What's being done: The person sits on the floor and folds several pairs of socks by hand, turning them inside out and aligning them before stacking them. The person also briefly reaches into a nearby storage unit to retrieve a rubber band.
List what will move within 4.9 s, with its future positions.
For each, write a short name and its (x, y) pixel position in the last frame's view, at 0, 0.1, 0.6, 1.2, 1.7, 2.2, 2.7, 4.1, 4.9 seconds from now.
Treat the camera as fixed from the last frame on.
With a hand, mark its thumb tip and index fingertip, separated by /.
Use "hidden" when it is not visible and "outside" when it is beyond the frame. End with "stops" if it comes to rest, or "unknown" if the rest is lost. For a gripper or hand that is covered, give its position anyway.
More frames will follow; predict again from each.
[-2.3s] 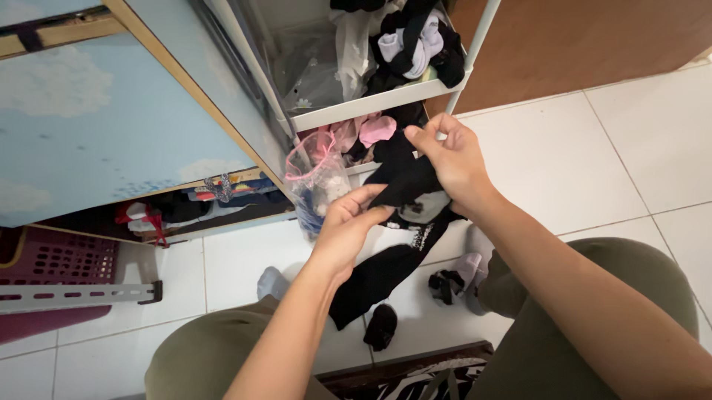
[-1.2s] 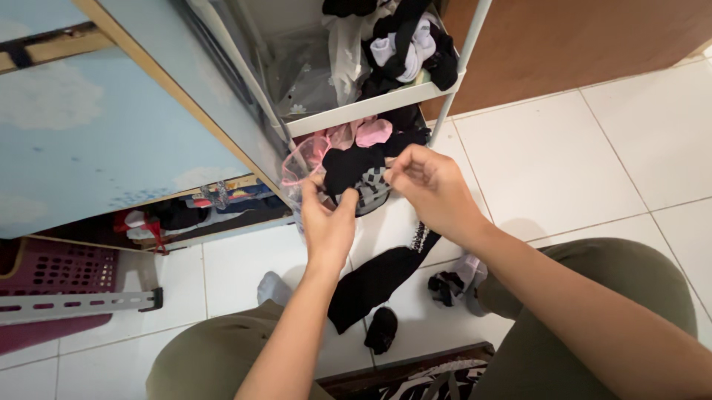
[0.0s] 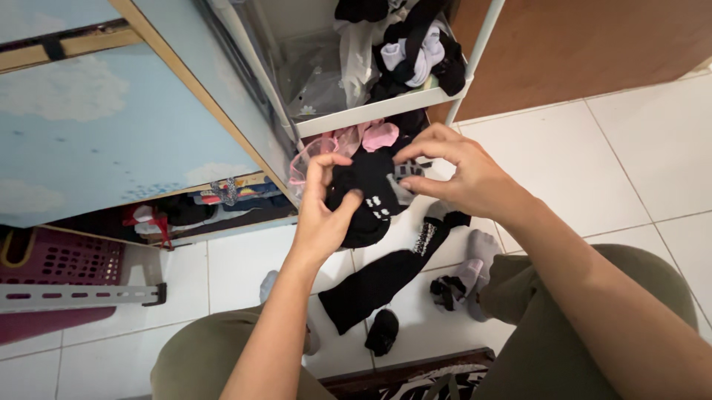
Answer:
long black sock with grey grip sole: (373, 194) (372, 194) (397, 173) (397, 174) (402, 190) (381, 197) (398, 210) (392, 182) (381, 191)
left hand: (360, 193)/(348, 162) (364, 195)/(350, 162) (389, 212)/(376, 174) (333, 252)/(322, 228) (400, 201)/(375, 196) (362, 198)/(355, 202) (378, 195)/(379, 209) (374, 203)/(377, 184) (366, 180)/(378, 169)
right hand: (406, 188)/(398, 164) (409, 187)/(406, 166) (449, 126)/(450, 128) (476, 105)/(483, 104) (404, 189)/(408, 179) (400, 178)/(405, 170) (391, 189)/(399, 181) (411, 154)/(398, 160) (392, 151)/(400, 154)

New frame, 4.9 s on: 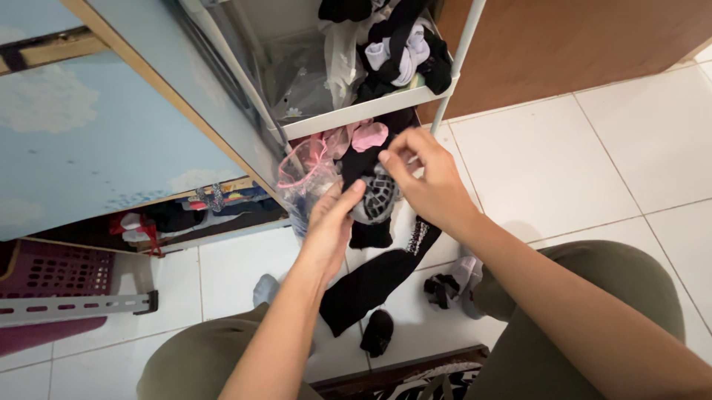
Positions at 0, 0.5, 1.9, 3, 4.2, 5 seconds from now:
left hand: (357, 184)/(370, 173) (342, 182)/(363, 186) (353, 191)/(351, 179) (348, 185)/(358, 191) (359, 196)/(356, 186) (355, 210)/(366, 184)
right hand: (382, 154)/(391, 157) (393, 165)/(401, 167) (410, 189)/(401, 177) (372, 201)/(370, 193) (372, 194)/(385, 186) (386, 149)/(385, 165)

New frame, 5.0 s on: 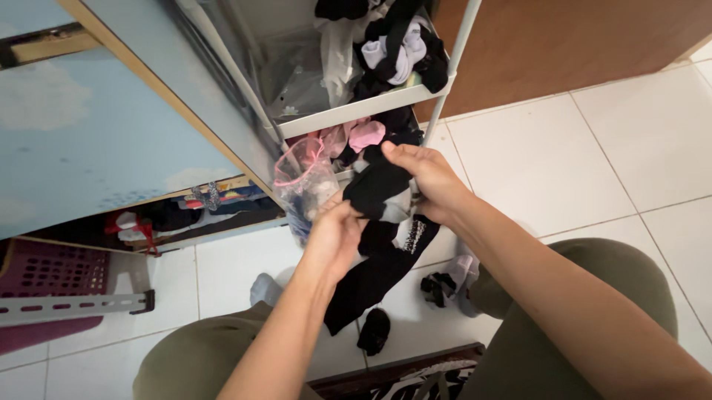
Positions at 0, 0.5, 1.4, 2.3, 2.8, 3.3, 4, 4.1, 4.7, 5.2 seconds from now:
long black sock with grey grip sole: (382, 198) (361, 192) (390, 167) (393, 198) (374, 207) (353, 202) (371, 212) (367, 208) (417, 273) (406, 210)
left hand: (354, 207)/(366, 182) (331, 185)/(347, 173) (355, 214)/(350, 201) (390, 205)/(380, 203) (323, 165)/(344, 169) (305, 139)/(312, 135) (358, 185)/(369, 182) (350, 182)/(361, 173) (391, 277)/(412, 264) (313, 268)/(306, 271)
right hand: (386, 146)/(385, 162) (376, 185)/(388, 176) (442, 104)/(432, 121) (418, 128)/(408, 147) (372, 165)/(367, 169) (363, 168)/(362, 166) (380, 164)/(397, 137) (358, 210)/(379, 158) (440, 179)/(417, 178) (524, 146)/(497, 134)

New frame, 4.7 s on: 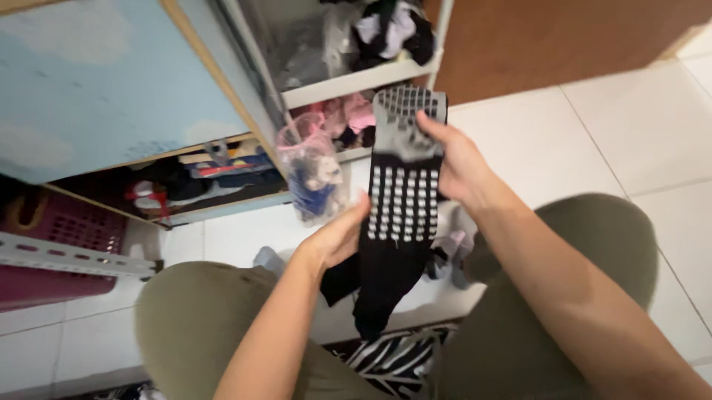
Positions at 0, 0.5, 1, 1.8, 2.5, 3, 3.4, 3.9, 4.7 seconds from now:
long black sock with grey grip sole: (400, 206) (407, 167) (391, 171) (335, 160) stops
long black sock with white grip dots: (343, 280) (343, 280) (343, 280) (343, 280) (343, 280) (372, 185) (341, 104) (328, 88) (333, 105)
left hand: (375, 201)/(397, 205) (310, 225)/(304, 232) (296, 212)/(280, 204) (354, 211)/(339, 198) (357, 219)/(344, 203) (368, 224)/(339, 183) (348, 180)/(344, 170) (344, 131)/(350, 134) (358, 148)/(351, 138)
right hand: (419, 114)/(400, 117) (495, 92)/(473, 84) (441, 131)/(435, 129) (415, 212)/(415, 204) (391, 231)/(389, 230) (392, 188)/(391, 186) (420, 73)/(416, 64) (355, 156)/(351, 128) (367, 144)/(364, 143)

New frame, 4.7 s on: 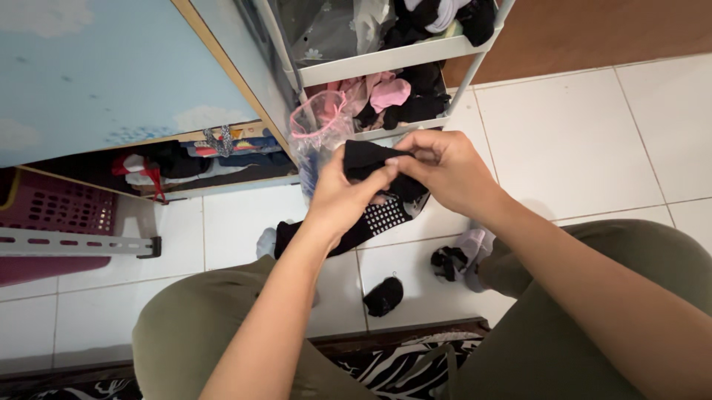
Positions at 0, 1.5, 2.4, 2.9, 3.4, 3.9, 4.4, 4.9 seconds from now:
long black sock with white grip dots: (376, 167) (382, 170) (379, 165) (378, 167) (389, 173) (380, 171) (398, 170) (367, 151)
left hand: (387, 170)/(377, 152) (369, 154)/(362, 139) (354, 152)/(367, 140) (374, 169)/(370, 157) (363, 178)/(377, 153) (384, 184)/(373, 156) (377, 174)/(387, 151) (374, 153)/(365, 134)
right hand: (398, 163)/(394, 160) (384, 170)/(385, 157) (400, 137)/(394, 143) (408, 149)/(399, 148) (407, 133)/(393, 141) (391, 151)/(382, 147) (404, 130)/(394, 136) (388, 163)/(391, 147)

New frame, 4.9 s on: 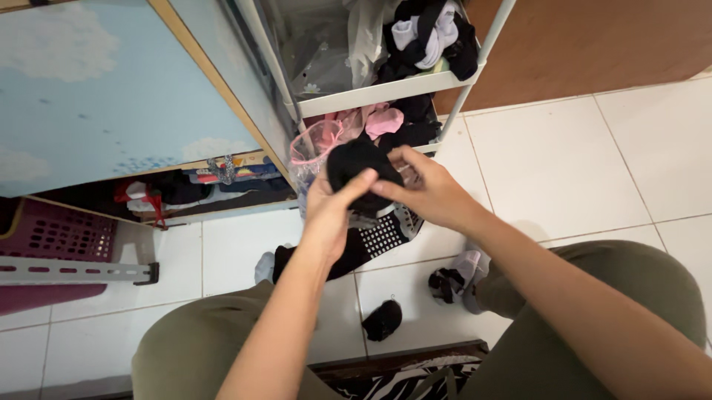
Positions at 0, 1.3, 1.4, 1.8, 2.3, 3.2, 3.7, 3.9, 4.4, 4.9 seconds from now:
long black sock with white grip dots: (363, 174) (390, 185) (381, 178) (368, 175) (372, 181) (437, 155) (395, 196) (395, 203) (379, 188) (393, 183)
left hand: (370, 176)/(362, 159) (371, 197)/(384, 173) (361, 189)/(369, 165) (358, 184)/(360, 163) (357, 166)/(367, 165) (320, 186)/(326, 204) (390, 184)/(371, 189) (391, 191)/(379, 197) (379, 196)/(356, 191) (373, 204)/(380, 187)
right hand: (383, 186)/(386, 171) (397, 150)/(394, 153) (395, 150)/(397, 146) (390, 183)/(388, 174) (390, 194)/(390, 181) (550, 78)/(548, 88) (398, 173)/(397, 175) (394, 174)/(395, 170) (395, 179)/(399, 179) (411, 149)/(400, 156)

